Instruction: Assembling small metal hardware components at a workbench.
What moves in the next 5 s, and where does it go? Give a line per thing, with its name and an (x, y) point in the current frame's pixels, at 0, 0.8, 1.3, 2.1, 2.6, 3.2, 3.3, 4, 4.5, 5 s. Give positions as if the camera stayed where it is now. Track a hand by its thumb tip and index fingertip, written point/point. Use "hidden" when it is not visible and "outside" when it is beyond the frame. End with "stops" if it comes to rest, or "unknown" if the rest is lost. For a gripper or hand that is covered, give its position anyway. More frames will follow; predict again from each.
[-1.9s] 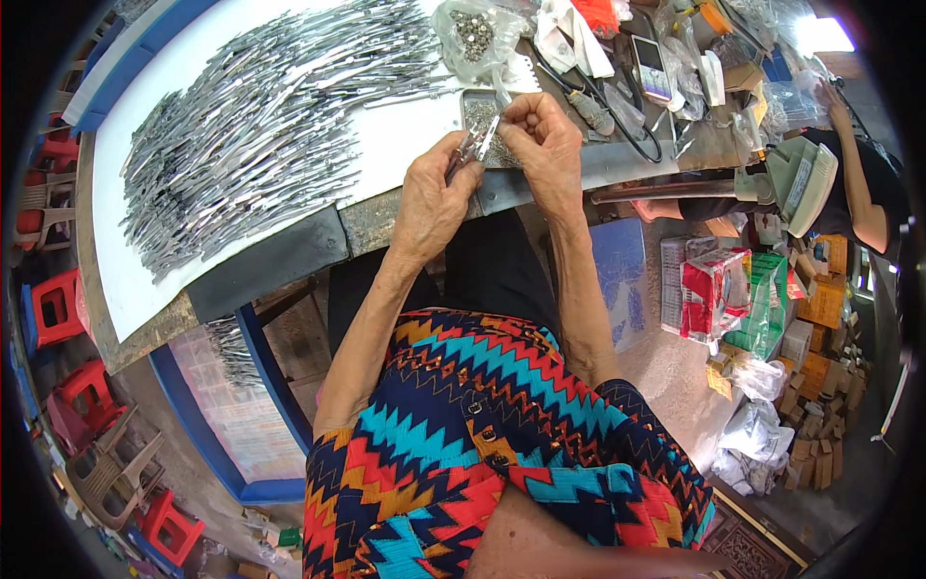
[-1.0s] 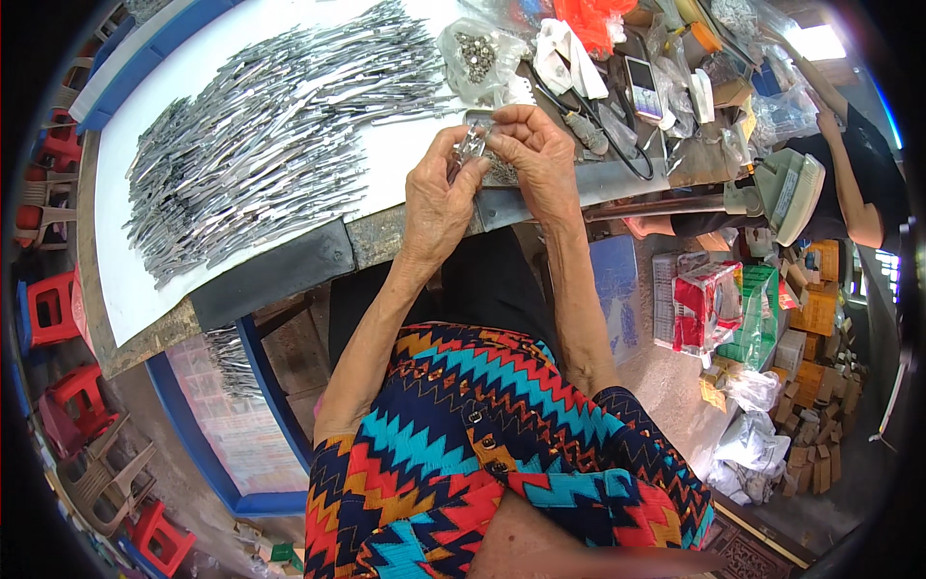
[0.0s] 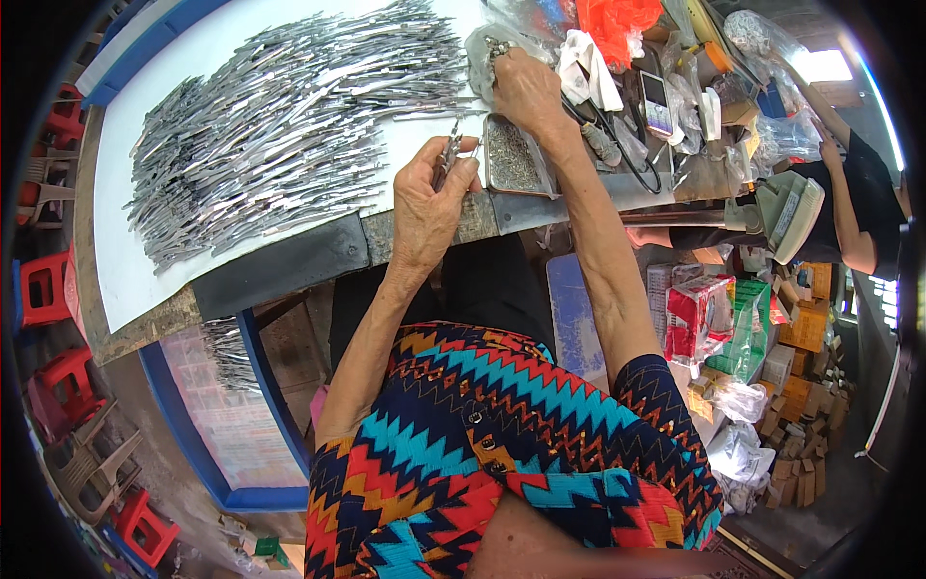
right hand: (496, 80)/(506, 73) (486, 142)/(486, 131) (485, 144)/(490, 131) (490, 148)/(499, 124) (494, 140)/(495, 125) (482, 147)/(488, 127) (483, 147)/(489, 126) (490, 144)/(495, 125) (494, 140)/(494, 128) (495, 137)/(492, 123)

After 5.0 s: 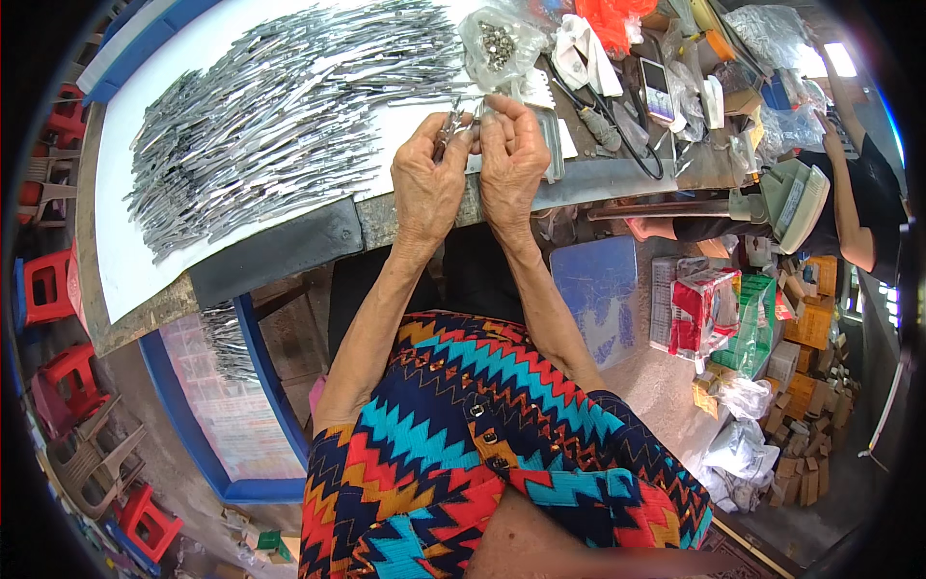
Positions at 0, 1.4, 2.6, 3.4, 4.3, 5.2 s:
left hand: (467, 134)/(469, 121) (461, 142)/(465, 133) (466, 148)/(474, 141) (467, 140)/(468, 130) (464, 140)/(467, 128) (468, 156)/(470, 140)

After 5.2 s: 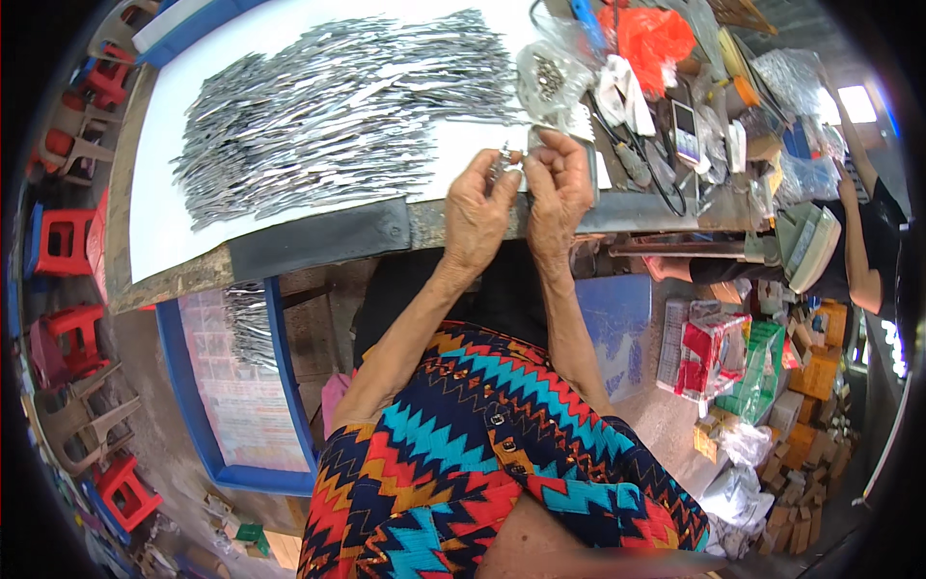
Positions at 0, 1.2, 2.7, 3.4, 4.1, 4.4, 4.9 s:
silver metal drafting compass: hidden hidden hidden hidden (477, 150) (486, 159) (499, 164)
left hand: (517, 175)/(519, 161) (528, 175)/(531, 168) (456, 87)/(440, 76) (447, 97)/(447, 90) (503, 159)/(501, 155) (513, 175)/(504, 176) (529, 181)/(521, 166)
right hand: (533, 159)/(545, 137) (541, 151)/(543, 138) (573, 167)/(570, 158) (553, 167)/(558, 164) (549, 170)/(554, 167) (557, 162)/(560, 163) (560, 166)/(553, 152)

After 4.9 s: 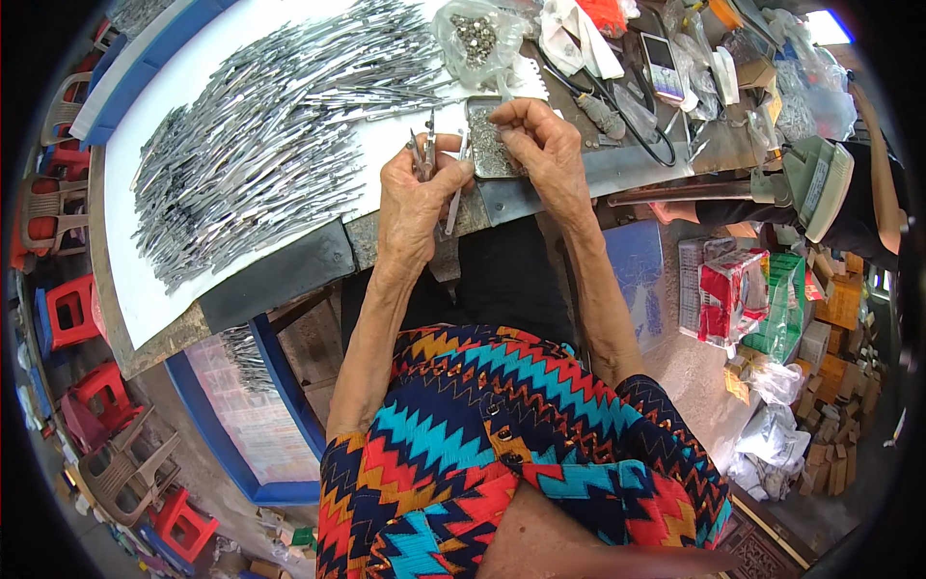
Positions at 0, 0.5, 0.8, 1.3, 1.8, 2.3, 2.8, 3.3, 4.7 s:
silver metal drafting compass: (433, 155) (445, 157) (456, 160) (472, 160) (472, 153) (475, 156) (460, 161) (432, 166) (436, 168)
left hand: (469, 167)/(460, 150) (480, 173)/(471, 157) (480, 176)/(476, 162) (484, 174)/(478, 162) (482, 168)/(475, 166) (485, 171)/(480, 165) (475, 171)/(471, 145) (452, 165)/(454, 148) (467, 164)/(466, 148)
right hand: (507, 138)/(496, 124) (494, 144)/(494, 132) (495, 145)/(496, 133) (499, 145)/(499, 127) (495, 144)/(496, 117) (497, 145)/(494, 117) (483, 50)/(476, 34) (473, 57)/(474, 51) (478, 148)/(478, 130)

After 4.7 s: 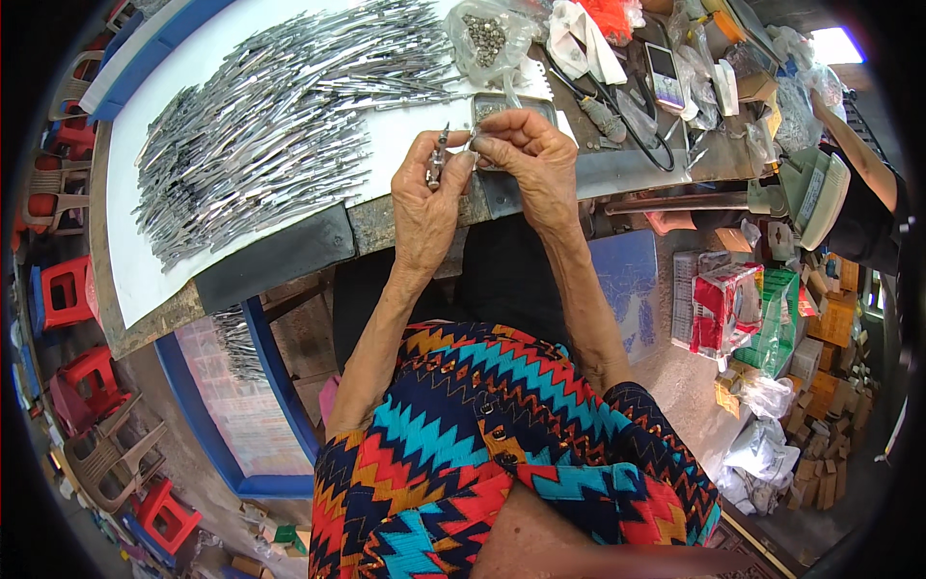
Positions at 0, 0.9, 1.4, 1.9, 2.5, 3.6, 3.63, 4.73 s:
silver metal drafting compass: (441, 158) (424, 156) (411, 155) (443, 147) (461, 145) (470, 150) (469, 151) (448, 157)
left hand: (472, 154)/(471, 140) (467, 167)/(457, 151) (456, 162)/(446, 146) (477, 161)/(470, 144) (490, 162)/(482, 150) (493, 156)/(490, 139) (491, 155)/(489, 140) (477, 157)/(490, 148)
right hand: (483, 140)/(484, 124) (521, 138)/(518, 128) (511, 141)/(516, 136) (517, 138)/(517, 136) (508, 143)/(507, 145) (511, 140)/(508, 128) (509, 140)/(507, 125) (506, 147)/(512, 113)

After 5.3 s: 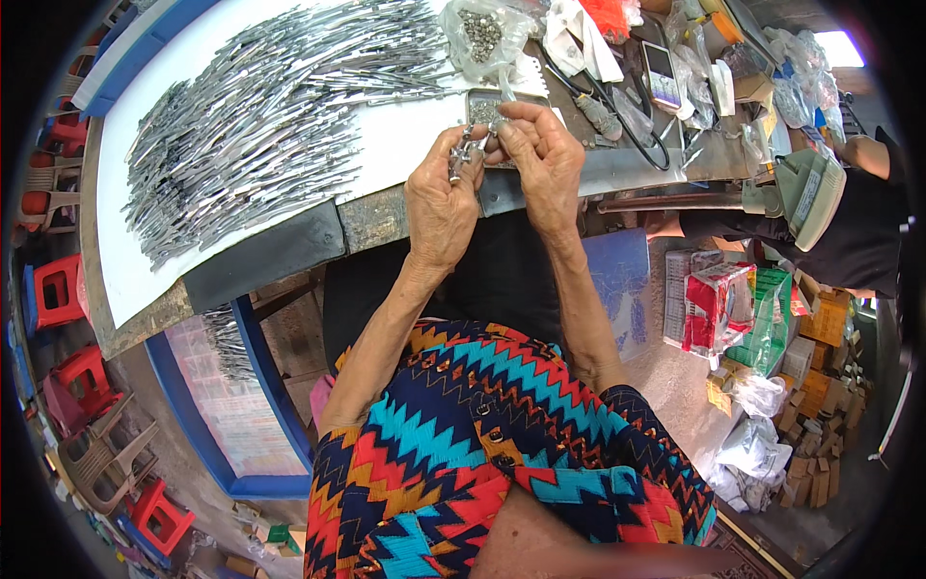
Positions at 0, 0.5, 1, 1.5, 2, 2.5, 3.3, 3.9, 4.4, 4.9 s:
silver metal drafting compass: (464, 152) (456, 154) (445, 152) (476, 168) (485, 169) (389, 74) hidden hidden hidden hidden
silver metal drafting compass: hidden hidden hidden hidden hidden hidden hidden (405, 118) (437, 141) (452, 143)
left hand: (479, 150)/(487, 133) (480, 152)/(488, 139) (473, 148)/(482, 132) (495, 164)/(501, 152) (497, 167)/(499, 152) (417, 77)/(417, 81) (384, 66)/(391, 52) (430, 112)/(435, 126) (466, 140)/(464, 141) (484, 149)/(478, 148)
right hand: (501, 130)/(502, 111) (518, 120)/(503, 113) (496, 132)/(504, 111) (513, 144)/(527, 121) (515, 129)/(514, 120) (516, 129)/(513, 115) (509, 56)/(508, 50) (498, 138)/(500, 127) (506, 130)/(509, 126) (513, 121)/(515, 122)

